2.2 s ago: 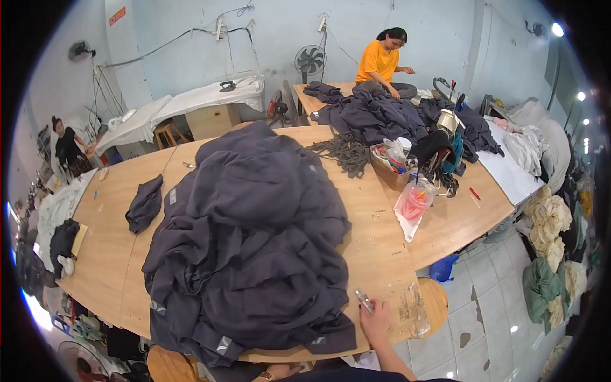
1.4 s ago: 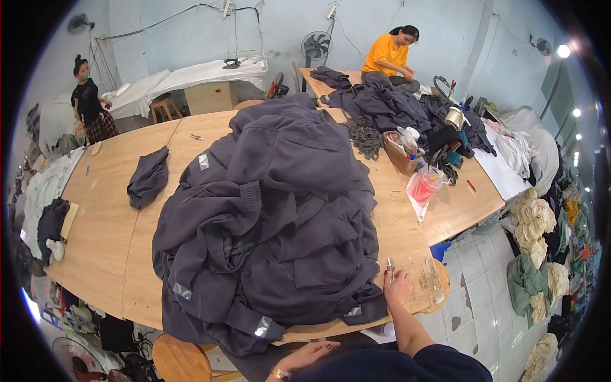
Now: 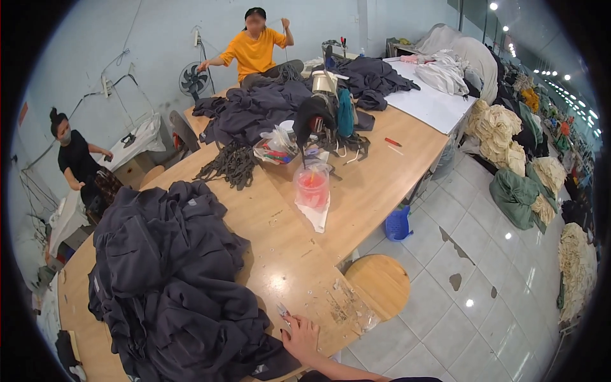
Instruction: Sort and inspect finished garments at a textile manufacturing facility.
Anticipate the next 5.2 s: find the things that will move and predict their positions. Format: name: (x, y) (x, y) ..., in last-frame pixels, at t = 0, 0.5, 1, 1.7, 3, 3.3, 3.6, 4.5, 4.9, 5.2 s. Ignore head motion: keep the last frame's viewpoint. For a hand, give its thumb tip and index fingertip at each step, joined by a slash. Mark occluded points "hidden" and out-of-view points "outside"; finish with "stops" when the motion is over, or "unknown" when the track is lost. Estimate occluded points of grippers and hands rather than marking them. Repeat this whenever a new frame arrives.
left hand: (279, 370)/(273, 360) outside outside outside outside/(137, 379) outside/(121, 377) unknown
right hand: (284, 332)/(287, 317) (287, 320)/(296, 305) (216, 180)/(210, 149) (202, 179)/(198, 151) (322, 302)/(325, 288) (323, 298)/(327, 285) (324, 300)/(326, 287) (309, 327)/(308, 308) (312, 328)/(309, 309) (309, 317)/(309, 298)

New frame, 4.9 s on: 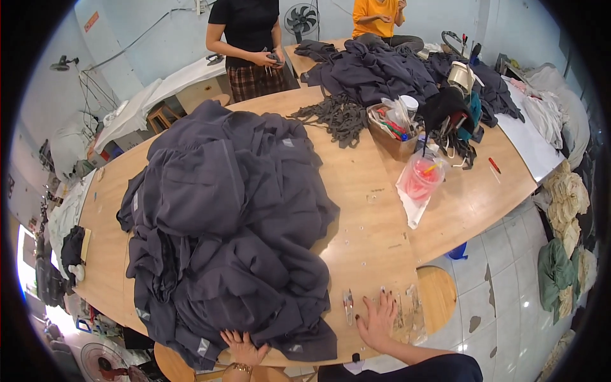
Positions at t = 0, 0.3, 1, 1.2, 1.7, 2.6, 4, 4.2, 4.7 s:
dark gray shorts with logo: hidden hidden hidden hidden hidden (494, 103) (503, 116) (496, 136) (496, 136)
left hand: (269, 347)/(244, 329) (283, 366)/(253, 358) outside (475, 361)/(472, 356) (495, 276)/(493, 275) (481, 146)/(474, 143) (502, 119)/(496, 109) (473, 121)/(464, 118) (475, 121)/(467, 116)
right hand: (359, 320)/(366, 300) (364, 310)/(375, 291) (479, 361)/(488, 348) (506, 345)/(514, 333) (537, 258)/(539, 245) (508, 131)/(504, 117) (495, 88)/(486, 78) (449, 78)/(441, 66) (462, 75)/(459, 70)

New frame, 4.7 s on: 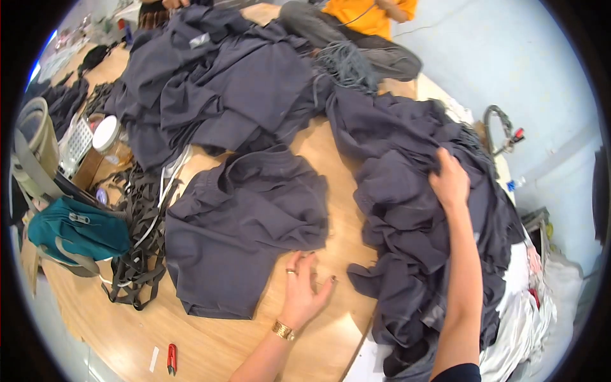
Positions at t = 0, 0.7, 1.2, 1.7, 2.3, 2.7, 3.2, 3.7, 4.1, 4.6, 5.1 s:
dark gray shorts: (409, 181) (463, 244) (533, 239) (461, 248) (433, 254) (451, 293) (449, 272) (447, 302) stops
left hand: (332, 281)/(317, 255) (332, 317)/(329, 299) (313, 328)/(307, 313) (267, 354)/(261, 343) (285, 358)/(279, 348) (365, 344)/(367, 334) (445, 256)/(445, 257) (401, 300)/(396, 286) outside outside outside
right hand: (437, 171)/(440, 156) (528, 264)/(525, 251) (585, 206)/(578, 195) (506, 247)/(509, 242) (459, 260)/(466, 244) (474, 290)/(485, 275) (529, 262)/(495, 263) (551, 262)/(541, 231) (410, 294)/(413, 269) outside/(284, 380) outside/(280, 374)

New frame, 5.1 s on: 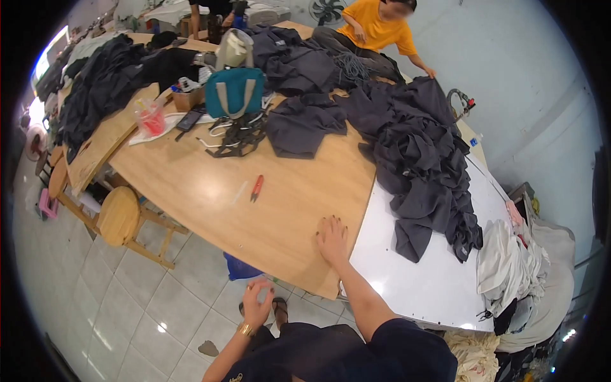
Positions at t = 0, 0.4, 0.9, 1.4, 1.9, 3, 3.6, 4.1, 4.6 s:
left hand: (271, 291)/(269, 284) (198, 366)/(202, 369) (164, 351)/(170, 354) (138, 328)/(145, 333) (94, 326)/(100, 329) (50, 214)/(52, 214) (75, 182)/(82, 170) (77, 177)/(84, 172) (75, 169)/(81, 170)
right hand: (316, 236)/(322, 220) (231, 286)/(223, 272) (170, 297)/(156, 287) (132, 292)/(131, 286) (89, 276)/(90, 271) (102, 153)/(107, 154) (91, 163)/(96, 155) stops

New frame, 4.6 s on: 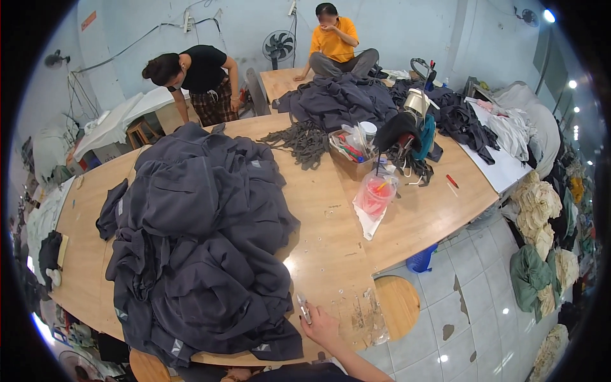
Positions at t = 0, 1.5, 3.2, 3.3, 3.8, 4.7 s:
left hand: (257, 358)/(255, 352) outside unknown
right hand: (304, 319)/(307, 306) (310, 311)/(316, 298) stops

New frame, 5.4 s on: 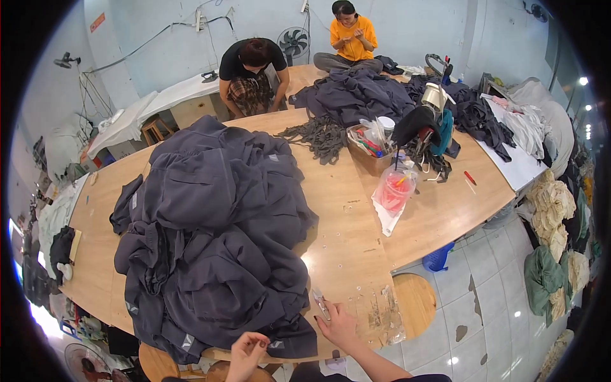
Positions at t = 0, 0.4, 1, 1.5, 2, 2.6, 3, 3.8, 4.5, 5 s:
left hand: (262, 341)/(264, 340) outside/(280, 378) outside outside/(429, 379) (469, 303)/(460, 298) (487, 253)/(481, 254) (472, 187)/(469, 182) (467, 165)/(454, 161) (466, 161)/(454, 157) (466, 161)/(454, 156)
right hand: (318, 318)/(325, 302) (317, 319)/(325, 302) (399, 366)/(417, 355) (482, 359)/(496, 346) (507, 284)/(514, 270) (504, 204)/(506, 194) (495, 173)/(497, 167) (500, 181)/(501, 173) (497, 179)/(498, 174) (477, 134)/(473, 130)

